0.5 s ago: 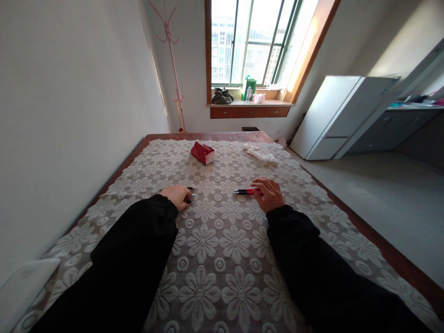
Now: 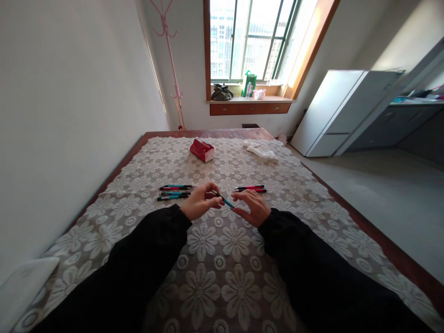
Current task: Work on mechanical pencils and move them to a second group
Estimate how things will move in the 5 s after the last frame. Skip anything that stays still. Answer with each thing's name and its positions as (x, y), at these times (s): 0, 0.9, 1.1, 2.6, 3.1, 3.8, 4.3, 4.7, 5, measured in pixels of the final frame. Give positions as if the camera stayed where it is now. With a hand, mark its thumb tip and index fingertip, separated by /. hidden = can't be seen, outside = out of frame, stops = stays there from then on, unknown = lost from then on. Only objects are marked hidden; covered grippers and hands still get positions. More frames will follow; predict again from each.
blue mechanical pencil with black grip: (223, 200) (233, 210) (234, 210) (233, 212) (233, 211) stops
left hand: (223, 199)/(218, 195) (221, 212)/(223, 210) (221, 211)/(223, 210) (221, 210)/(222, 208) stops
right hand: (233, 211)/(231, 198) (258, 188)/(265, 189) (259, 189)/(264, 190) unknown

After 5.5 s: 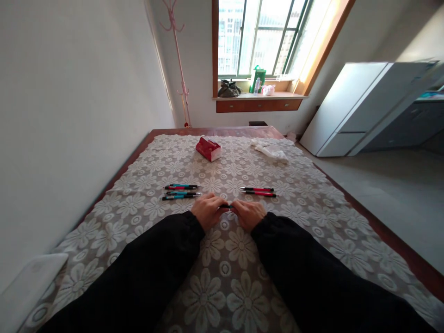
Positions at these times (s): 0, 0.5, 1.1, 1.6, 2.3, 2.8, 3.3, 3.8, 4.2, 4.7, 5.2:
blue mechanical pencil with black grip: (228, 206) (228, 206) (228, 206) (229, 206) (237, 200) (235, 201) (234, 203) hidden hidden hidden (240, 194)
left hand: (228, 209)/(227, 207) (227, 206)/(225, 208) (225, 206)/(222, 212) (226, 209)/(227, 206) (216, 201)/(221, 202) (221, 203)/(225, 202) (222, 206)/(223, 204) (219, 207)/(224, 205) (216, 203)/(222, 204) (216, 201)/(222, 204) (219, 204)/(224, 205)
right hand: (231, 209)/(232, 209) (231, 209)/(230, 208) (229, 208)/(228, 206) (231, 208)/(230, 207) (240, 202)/(238, 204) (238, 203)/(236, 205) (233, 206)/(232, 207) (243, 199)/(238, 199) (238, 205)/(232, 206) (240, 202)/(237, 202) (239, 206)/(237, 204)

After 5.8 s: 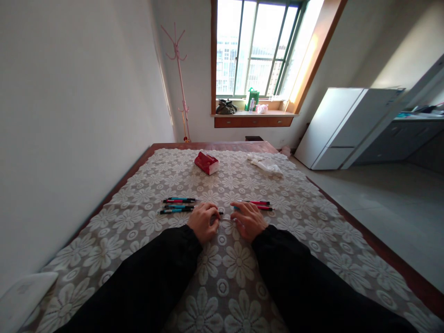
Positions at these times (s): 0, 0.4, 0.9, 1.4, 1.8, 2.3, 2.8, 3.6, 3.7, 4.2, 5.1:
left hand: (217, 220)/(220, 220) (218, 220)/(220, 220) (219, 221)/(221, 221) (219, 221)/(221, 221) (224, 222)/(224, 223) (218, 218)/(221, 214) (220, 219)/(221, 217) (222, 221)/(229, 218) (220, 218)/(226, 215) (216, 218)/(221, 216) (216, 221)/(224, 218)

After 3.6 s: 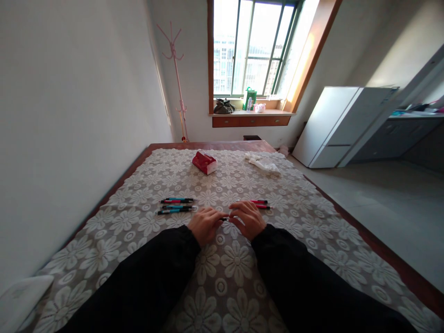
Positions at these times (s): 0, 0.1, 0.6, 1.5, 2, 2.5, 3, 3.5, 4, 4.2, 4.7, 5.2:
blue mechanical pencil with black grip: (235, 207) (235, 207) (235, 207) (235, 206) (235, 211) (235, 211) (235, 212) (235, 212) (236, 207) (235, 211) (236, 210) (228, 216)
left hand: (221, 220)/(227, 217) (218, 217)/(224, 214) (214, 218)/(219, 216) (214, 221)/(222, 218) (213, 227)/(231, 215) (211, 226)/(230, 213) (209, 226)/(231, 215) (208, 229)/(234, 215) (205, 225)/(230, 211) (205, 224)/(228, 210) (205, 223)/(228, 211) (216, 219)/(226, 210)
right hand: (229, 218)/(230, 216) (232, 218)/(230, 210) (237, 212)/(234, 213) (235, 211)/(233, 214) (234, 214)/(231, 209) (235, 213)/(231, 209) (233, 213)/(231, 209) (235, 213)/(231, 208) (243, 211)/(238, 206) (241, 211)/(237, 210) (241, 210)/(236, 211) (235, 216)/(230, 216)

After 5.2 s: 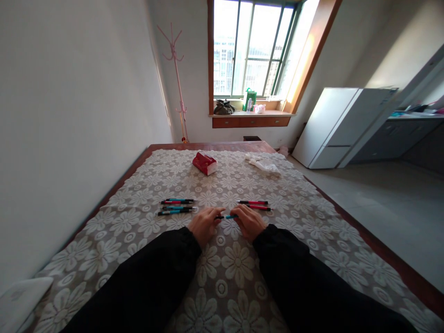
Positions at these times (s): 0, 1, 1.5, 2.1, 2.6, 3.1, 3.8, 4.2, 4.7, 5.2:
blue mechanical pencil with black grip: (229, 217) (226, 219) (226, 219) (229, 220) (233, 209) (235, 215) (235, 216) (253, 212) (257, 206) (261, 205)
left hand: (217, 220)/(226, 212) (222, 221)/(224, 218) (221, 220)/(223, 219) (221, 220)/(223, 221) (219, 213)/(218, 217) (219, 215)/(216, 222) (218, 216)/(218, 218) (211, 217)/(220, 212) (206, 221)/(217, 215) (196, 217)/(203, 209)
right hand: (235, 217)/(231, 217) (231, 221)/(231, 218) (230, 220)/(232, 219) (232, 218)/(235, 222) (234, 214)/(235, 216) (233, 216)/(235, 220) (232, 218)/(235, 221) (248, 215)/(245, 213) (255, 209)/(254, 207) (255, 209)/(252, 197)

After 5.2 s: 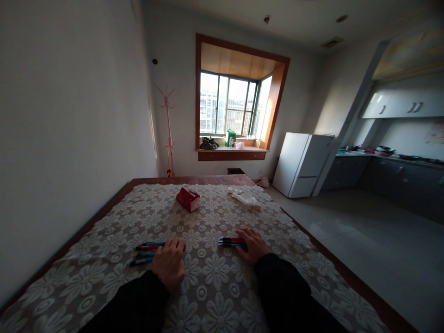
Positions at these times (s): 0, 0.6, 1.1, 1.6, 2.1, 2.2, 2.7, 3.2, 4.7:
blue mechanical pencil with black grip: (144, 262) (144, 262) (129, 262) (157, 263) (204, 265) (208, 268) (209, 267) (208, 272) (208, 272)
left hand: (176, 264)/(184, 253) (166, 266)/(174, 250) (158, 262)/(169, 250) (158, 259)/(169, 249) (207, 266)/(210, 267) (210, 267)/(211, 267) (205, 268)/(207, 269) (202, 267)/(202, 280) (207, 270)/(205, 273)
right hand: (239, 248)/(235, 234) (240, 248)/(234, 234) (240, 237)/(235, 234) (220, 263)/(214, 261) (217, 276)/(214, 249) (217, 270)/(214, 256) (216, 268)/(215, 269) (214, 276)/(217, 274) (215, 271)/(216, 269)

